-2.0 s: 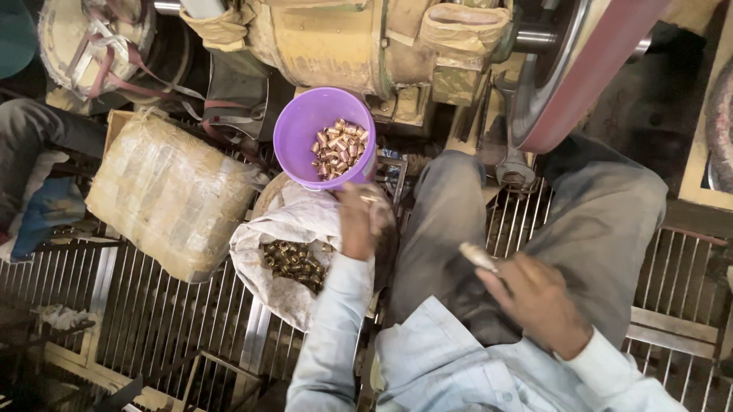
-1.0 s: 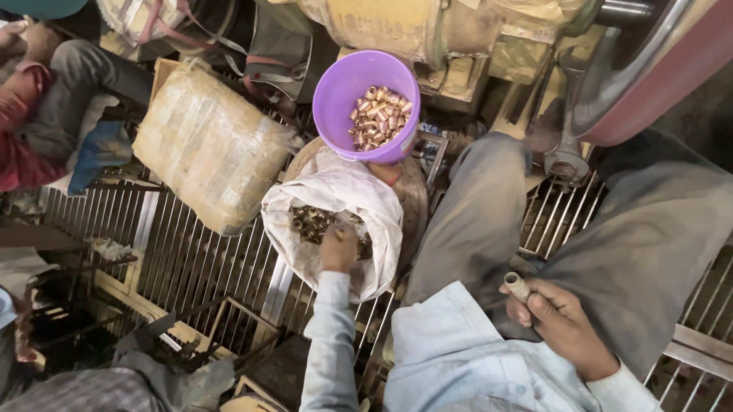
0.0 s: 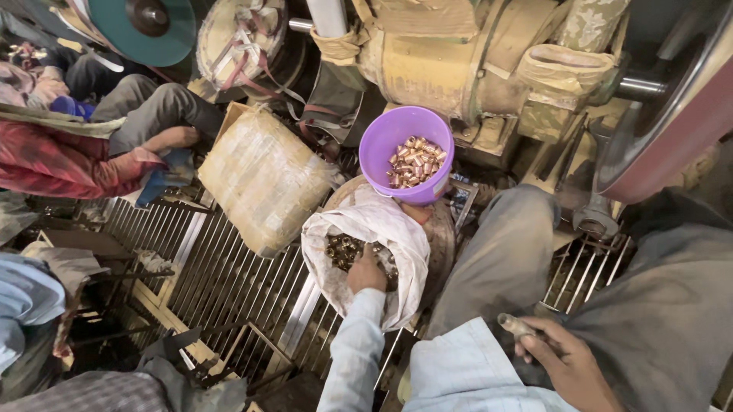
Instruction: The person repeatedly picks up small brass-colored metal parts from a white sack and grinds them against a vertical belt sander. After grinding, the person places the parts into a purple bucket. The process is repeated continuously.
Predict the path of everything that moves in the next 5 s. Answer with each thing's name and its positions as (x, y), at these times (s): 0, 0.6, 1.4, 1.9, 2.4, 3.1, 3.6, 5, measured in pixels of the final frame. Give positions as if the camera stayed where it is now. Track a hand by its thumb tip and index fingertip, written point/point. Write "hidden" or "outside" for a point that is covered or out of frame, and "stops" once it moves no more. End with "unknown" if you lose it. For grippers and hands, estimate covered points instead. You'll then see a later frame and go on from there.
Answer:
cylindrical part-holder stick: (517, 327) (550, 312) (571, 335) (579, 326) (592, 333) (581, 325) (593, 291) (619, 296)
small yellow-handled tool: hidden (490, 301) (487, 292) (485, 286) (467, 277) (555, 327) hidden (565, 279)
small brass fitting: hidden (518, 297) (545, 323) (554, 311) (566, 316) (567, 313) (582, 282) (593, 280)
left hand: (380, 265)/(370, 247) (517, 308)/(515, 283) (545, 329)/(553, 311) (506, 281)/(503, 260) (485, 273)/(474, 265) (566, 296)/(569, 295) (583, 263)/(578, 273) (568, 269)/(572, 260)
right hand: (527, 339)/(515, 324) (562, 334)/(568, 304) (571, 339)/(563, 326) (592, 334)/(572, 334) (617, 339)/(589, 348) (591, 332)/(588, 334) (586, 298)/(607, 291) (614, 300)/(614, 301)

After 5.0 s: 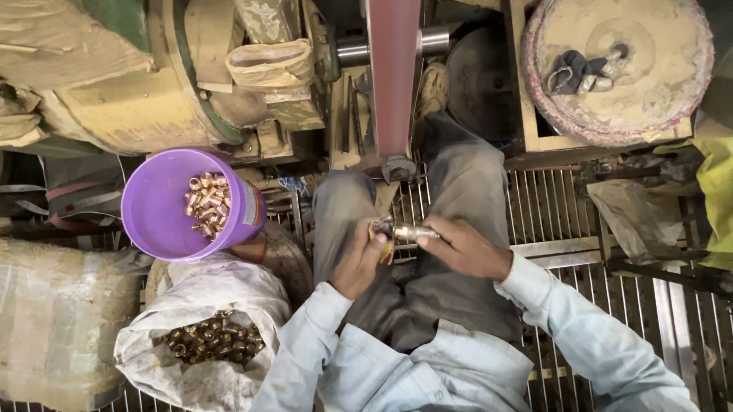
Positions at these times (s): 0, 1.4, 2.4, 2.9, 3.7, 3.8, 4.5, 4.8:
cylindrical part-holder stick: (425, 233) (419, 197) (413, 164) (415, 165) (414, 177) (416, 168) (407, 164) (406, 165)
small yellow-handled tool: (386, 244) (387, 204) (383, 174) (384, 174) (385, 182) (384, 177) (380, 172) (380, 172)
small brass fitting: (403, 232) (401, 200) (394, 167) (396, 168) (396, 175) (397, 170) (392, 165) (391, 165)
left hand: (381, 236)/(383, 223) (398, 209)/(398, 191) (394, 173)/(403, 168) (395, 173)/(404, 169) (400, 182)/(403, 172) (398, 176)/(403, 171) (393, 170)/(401, 168) (393, 170)/(401, 169)
right hand: (421, 241)/(426, 238) (422, 203)/(416, 184) (411, 168)/(414, 160) (413, 169)/(416, 160) (420, 166)/(419, 179) (417, 170)/(415, 168) (409, 163)/(408, 160) (409, 164)/(408, 165)

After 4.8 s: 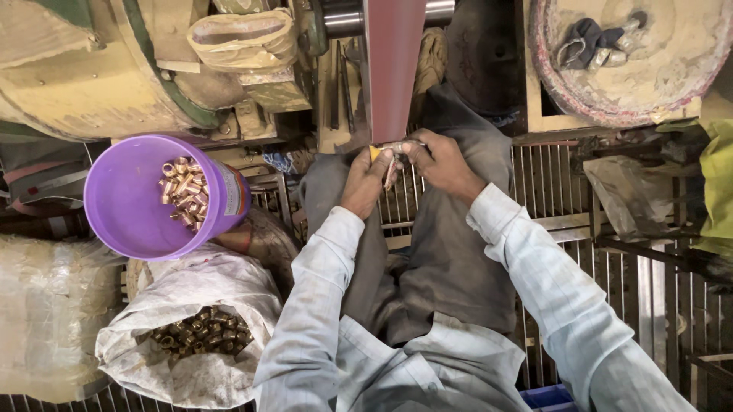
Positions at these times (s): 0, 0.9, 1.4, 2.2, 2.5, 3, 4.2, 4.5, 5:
cylindrical part-holder stick: (403, 147) (406, 143) (404, 146) (412, 150) (422, 181) (406, 149) (405, 155) (409, 154) (406, 148)
small yellow-handled tool: (374, 153) (376, 151) (376, 152) (381, 157) (379, 187) (378, 156) (380, 162) (380, 161) (379, 155)
small brass fitting: (387, 147) (388, 144) (389, 146) (392, 150) (397, 182) (389, 149) (389, 156) (390, 153) (389, 149)
left hand: (388, 152)/(397, 150) (390, 151)/(399, 147) (391, 151)/(399, 147) (396, 159)/(402, 151) (396, 193)/(399, 172) (393, 156)/(402, 152) (396, 165)/(402, 155) (395, 163)/(402, 154) (394, 155)/(402, 150)
right hand: (406, 145)/(405, 146) (409, 148)/(405, 135) (409, 143)/(410, 144) (417, 134)/(416, 161) (421, 192)/(422, 167) (413, 155)/(407, 140) (416, 148)/(415, 152) (416, 161)/(411, 143) (413, 149)/(409, 142)

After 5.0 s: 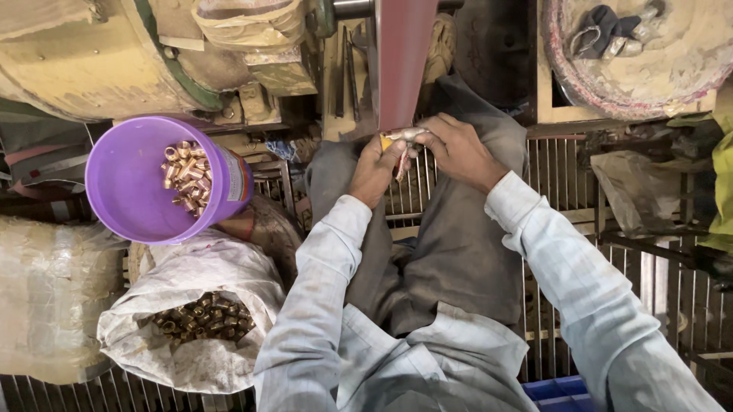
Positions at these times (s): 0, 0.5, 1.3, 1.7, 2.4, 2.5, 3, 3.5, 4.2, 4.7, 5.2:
cylindrical part-holder stick: (413, 134) (410, 134) (426, 187) (422, 151) (417, 135) (416, 152) (385, 236) (344, 270) (353, 271) (349, 281) (363, 273)
small yellow-handled tool: (385, 142) (384, 142) (387, 189) (388, 161) (385, 144) (385, 162) (361, 247) hidden hidden (207, 325) (214, 332)
small brass fitting: (396, 135) (394, 134) (402, 181) (400, 151) (396, 135) (394, 150) (361, 229) (333, 264) hidden hidden hidden
left hand: (401, 142)/(409, 137) (400, 139)/(411, 136) (407, 196)/(409, 173) (405, 164)/(409, 149) (402, 146)/(409, 141) (401, 159)/(406, 149) (350, 231)/(365, 209) (321, 250)/(336, 253) (100, 211)/(107, 213) (207, 306)/(209, 302) (251, 271)/(243, 271)
right hand: (421, 135)/(417, 128) (416, 122)/(418, 146) (434, 194)/(436, 178) (426, 158)/(423, 139) (419, 120)/(427, 147) (421, 131)/(428, 161) (389, 217)/(398, 249) (346, 271)/(364, 285) (352, 284)/(356, 272) (360, 282)/(347, 292) (370, 279)/(363, 284)

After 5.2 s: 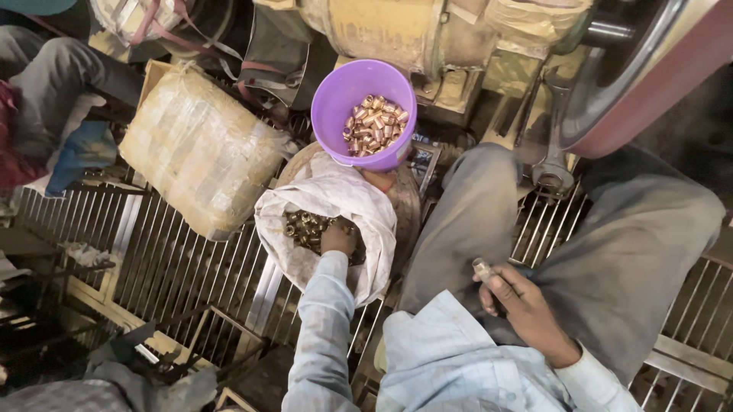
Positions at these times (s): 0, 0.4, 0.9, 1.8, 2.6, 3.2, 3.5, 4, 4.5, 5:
cylindrical part-holder stick: (484, 271) (484, 272) (528, 287) (555, 280) (541, 244) (549, 240) (565, 239) (599, 256) (591, 245) (593, 195)
small yellow-handled tool: (330, 249) (345, 254) (470, 274) (504, 246) hidden hidden (519, 222) (471, 227) (534, 232) (548, 188)
small brass fitting: hidden (362, 242) (501, 277) (534, 267) (533, 243) (533, 229) (548, 229) (574, 245) (562, 236) (569, 188)
left hand: (355, 227)/(347, 223) (366, 248)/(365, 232) (498, 286)/(506, 271) (514, 249)/(515, 232) (532, 227)/(528, 231) (525, 219)/(519, 224) (516, 209)/(523, 213) (473, 238)/(473, 212) (541, 248)/(545, 220) (560, 195)/(566, 193)
right hand: (492, 279)/(477, 282) (483, 283)/(484, 261) (531, 301)/(543, 274) (543, 296)/(564, 271) (544, 247)/(543, 251) (541, 237)/(538, 232) (559, 245)/(568, 229) (590, 266)/(611, 243) (589, 254)/(597, 232) (596, 200)/(593, 190)

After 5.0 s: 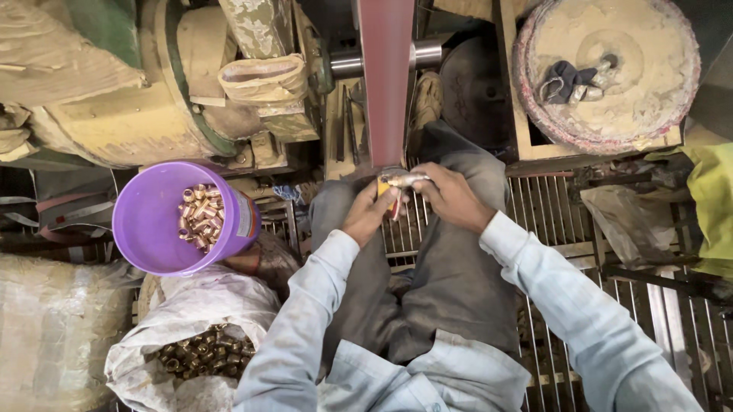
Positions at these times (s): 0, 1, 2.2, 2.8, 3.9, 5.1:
left hand: (394, 190)/(401, 183) (394, 177)/(404, 171) (397, 188)/(400, 177) (394, 175)/(405, 170) stops
right hand: (418, 183)/(413, 174) (414, 170)/(413, 164) (415, 180)/(413, 177) (411, 162)/(417, 174) (413, 172)/(409, 160) (409, 154)/(416, 178)

